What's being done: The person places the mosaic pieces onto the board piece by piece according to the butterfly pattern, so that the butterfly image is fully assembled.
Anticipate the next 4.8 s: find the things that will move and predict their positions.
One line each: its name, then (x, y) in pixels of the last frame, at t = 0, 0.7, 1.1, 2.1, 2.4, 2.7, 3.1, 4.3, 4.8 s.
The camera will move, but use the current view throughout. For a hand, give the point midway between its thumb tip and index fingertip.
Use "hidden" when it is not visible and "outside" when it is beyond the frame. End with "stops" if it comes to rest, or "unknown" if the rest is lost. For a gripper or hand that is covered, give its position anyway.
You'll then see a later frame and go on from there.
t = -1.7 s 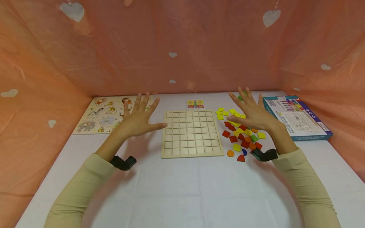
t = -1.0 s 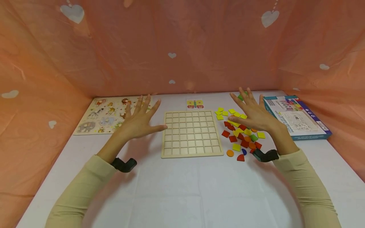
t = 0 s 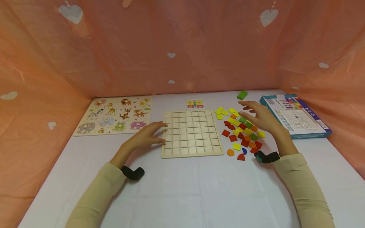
yellow quarter-circle tile: (221, 109) (221, 109) (221, 109) (220, 109) (220, 109) (221, 109) (221, 108) (168, 121) (168, 120)
right hand: (237, 109) (232, 104) (225, 104) (216, 107) (219, 108) (219, 107) (217, 108) (165, 121) (165, 121)

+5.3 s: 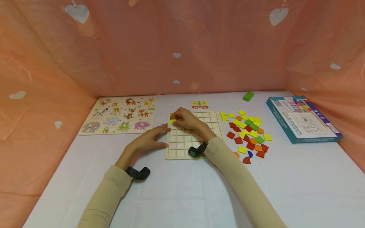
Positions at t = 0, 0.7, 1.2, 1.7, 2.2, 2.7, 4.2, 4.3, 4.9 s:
yellow square tile: (242, 112) (242, 112) (241, 112) (218, 101) (182, 113) (179, 119) stops
right hand: (170, 120) (232, 102) (237, 111) (214, 101) (177, 113) (174, 119) (221, 111) stops

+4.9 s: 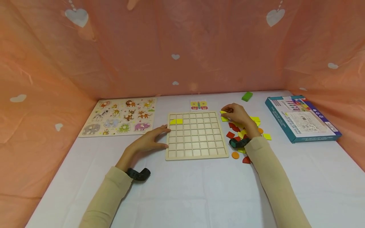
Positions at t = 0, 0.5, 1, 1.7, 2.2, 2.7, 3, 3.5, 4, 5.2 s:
yellow quarter-circle tile: (224, 112) (220, 109) (192, 108) (186, 120) stops
orange round tile: (238, 118) (238, 118) (238, 118) (238, 118) (238, 118) (238, 118) (238, 118) (238, 118) (238, 118) (194, 119)
right hand: (220, 113) (217, 110) (189, 109) (182, 121) (183, 121) (183, 121) (187, 116) (232, 111) (234, 117) (190, 119)

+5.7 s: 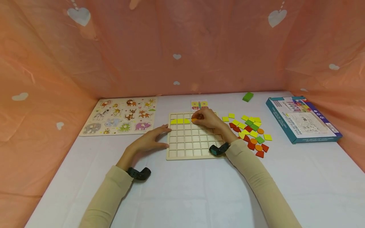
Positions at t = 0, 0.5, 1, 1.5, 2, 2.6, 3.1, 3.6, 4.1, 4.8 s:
yellow quarter-circle tile: (252, 119) (252, 119) (252, 119) (252, 119) (251, 117) (247, 111) (211, 106) (201, 118) stops
right hand: (190, 120) (191, 119) (225, 108) (251, 116) (249, 118) (243, 112) (208, 106) (198, 119) stops

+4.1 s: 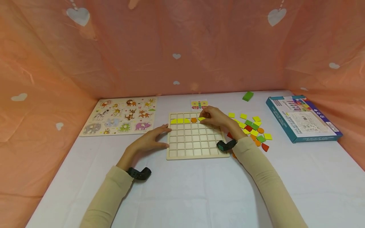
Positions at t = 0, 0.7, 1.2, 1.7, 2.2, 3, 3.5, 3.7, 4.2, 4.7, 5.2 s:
yellow square tile: (243, 116) (243, 116) (243, 116) (243, 115) (243, 115) (211, 113) (207, 118) stops
right hand: (198, 120) (199, 120) (200, 119) (228, 107) (239, 115) (208, 114) (203, 119) (204, 119) (205, 118) (227, 109) (235, 116)

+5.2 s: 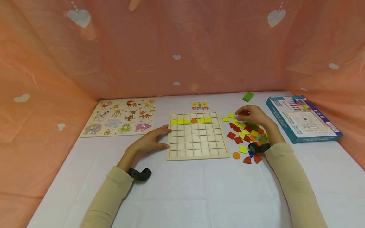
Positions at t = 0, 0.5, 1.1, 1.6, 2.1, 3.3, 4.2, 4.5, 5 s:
yellow quarter-circle tile: (242, 135) (242, 135) (239, 134) (239, 134) (227, 116) (214, 120) stops
right hand: (235, 117) (241, 133) (235, 135) (235, 134) (223, 117) (211, 120) (227, 109) (239, 110) (228, 115)

